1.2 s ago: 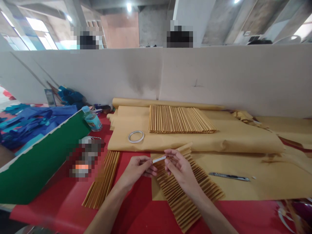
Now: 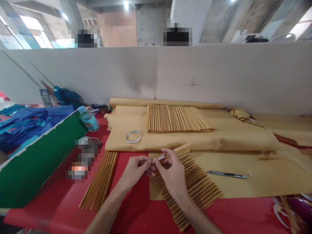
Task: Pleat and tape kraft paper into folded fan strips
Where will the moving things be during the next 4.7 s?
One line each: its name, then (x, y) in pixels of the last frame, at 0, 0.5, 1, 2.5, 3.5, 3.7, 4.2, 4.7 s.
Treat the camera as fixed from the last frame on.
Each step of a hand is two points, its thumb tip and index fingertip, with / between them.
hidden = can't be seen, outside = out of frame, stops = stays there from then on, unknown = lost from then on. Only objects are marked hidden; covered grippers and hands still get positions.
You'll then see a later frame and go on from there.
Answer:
metal utility knife: (227, 174) (227, 174) (227, 174) (227, 174) (174, 167) (166, 166) stops
right hand: (155, 158)/(161, 150) (161, 157)/(162, 150) (162, 158)/(161, 150) (179, 151)/(172, 146) (184, 173)/(171, 163) (172, 169)/(162, 163) stops

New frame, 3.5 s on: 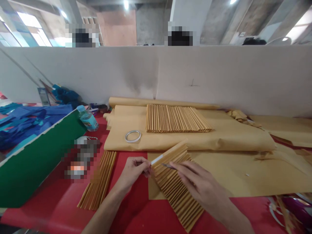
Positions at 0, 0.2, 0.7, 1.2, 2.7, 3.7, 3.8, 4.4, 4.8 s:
metal utility knife: (173, 167) (165, 166) (162, 166) (162, 166) (163, 167) (162, 170) (162, 171) (162, 167) (161, 167)
right hand: (182, 173)/(170, 163) (171, 170)/(161, 163) (173, 169)/(161, 164) (173, 170)/(162, 163) (168, 169)/(161, 165) (173, 174)/(163, 169) (174, 174)/(162, 169) (172, 171)/(163, 165) (171, 172)/(162, 165)

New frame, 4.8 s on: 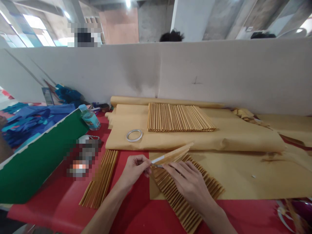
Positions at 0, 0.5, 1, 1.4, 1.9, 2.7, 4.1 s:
right hand: (173, 172)/(163, 165) (174, 171)/(164, 165) (173, 170)/(164, 164) (171, 170)/(164, 166) (173, 171)/(164, 166) (173, 171)/(164, 165) (160, 162)/(159, 165)

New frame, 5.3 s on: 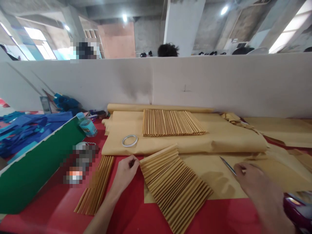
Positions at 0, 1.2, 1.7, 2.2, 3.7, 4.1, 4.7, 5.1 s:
wide pleated kraft paper sheet: (175, 186) (181, 198) (183, 199) (172, 197) (169, 196) stops
narrow pleated kraft paper strip: (96, 185) (113, 195) (122, 199) (130, 195) (128, 197) stops
left hand: (138, 160)/(138, 166) (118, 175)/(115, 168) (125, 196)/(131, 174) (135, 194)/(138, 172) (133, 195)/(136, 176) (134, 195)/(137, 175) (130, 194)/(137, 175) (129, 195)/(137, 174)

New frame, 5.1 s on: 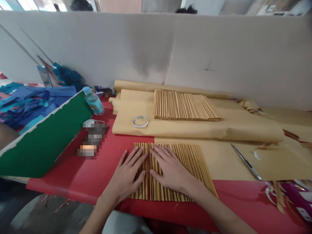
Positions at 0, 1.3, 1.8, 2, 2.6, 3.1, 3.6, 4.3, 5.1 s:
wide pleated kraft paper sheet: (181, 174) (181, 174) (180, 174) (181, 174) (182, 175) (182, 176) (182, 175) (176, 187) (176, 187)
narrow pleated kraft paper strip: (140, 172) hidden (141, 171) (142, 172) (141, 171) (140, 171) (140, 170) (132, 170) (131, 171)
right hand: (151, 171)/(149, 150) (149, 171)/(149, 150) (150, 170)/(149, 149) (155, 159)/(151, 146) (151, 157)/(151, 160) (149, 155)/(152, 158) (147, 159)/(151, 162) (142, 168)/(146, 169) (140, 181)/(144, 180)

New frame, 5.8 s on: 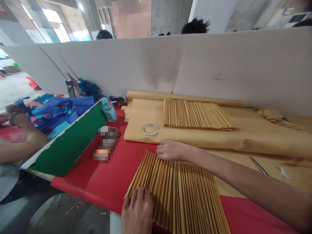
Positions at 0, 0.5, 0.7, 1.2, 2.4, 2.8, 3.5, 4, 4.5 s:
wide pleated kraft paper sheet: (187, 198) (187, 200) (187, 200) (186, 202) (195, 196) (200, 190) (193, 185) stops
narrow pleated kraft paper strip: (141, 179) (141, 180) (140, 180) (141, 181) (156, 188) (165, 182) (160, 182) (158, 182) (157, 182)
left hand: (143, 195)/(147, 199) (142, 200)/(145, 200) (143, 200)/(146, 202) (145, 201)/(147, 204) (170, 157)/(166, 152) (174, 157)/(170, 160) (171, 158)/(169, 161) stops
right hand: (159, 155)/(162, 158) (162, 153)/(163, 156) (164, 154)/(161, 155) (163, 159)/(159, 157) (171, 154)/(169, 153) (177, 152)/(174, 153) (174, 156)/(169, 153) (174, 157)/(169, 155) (177, 156)/(172, 151)

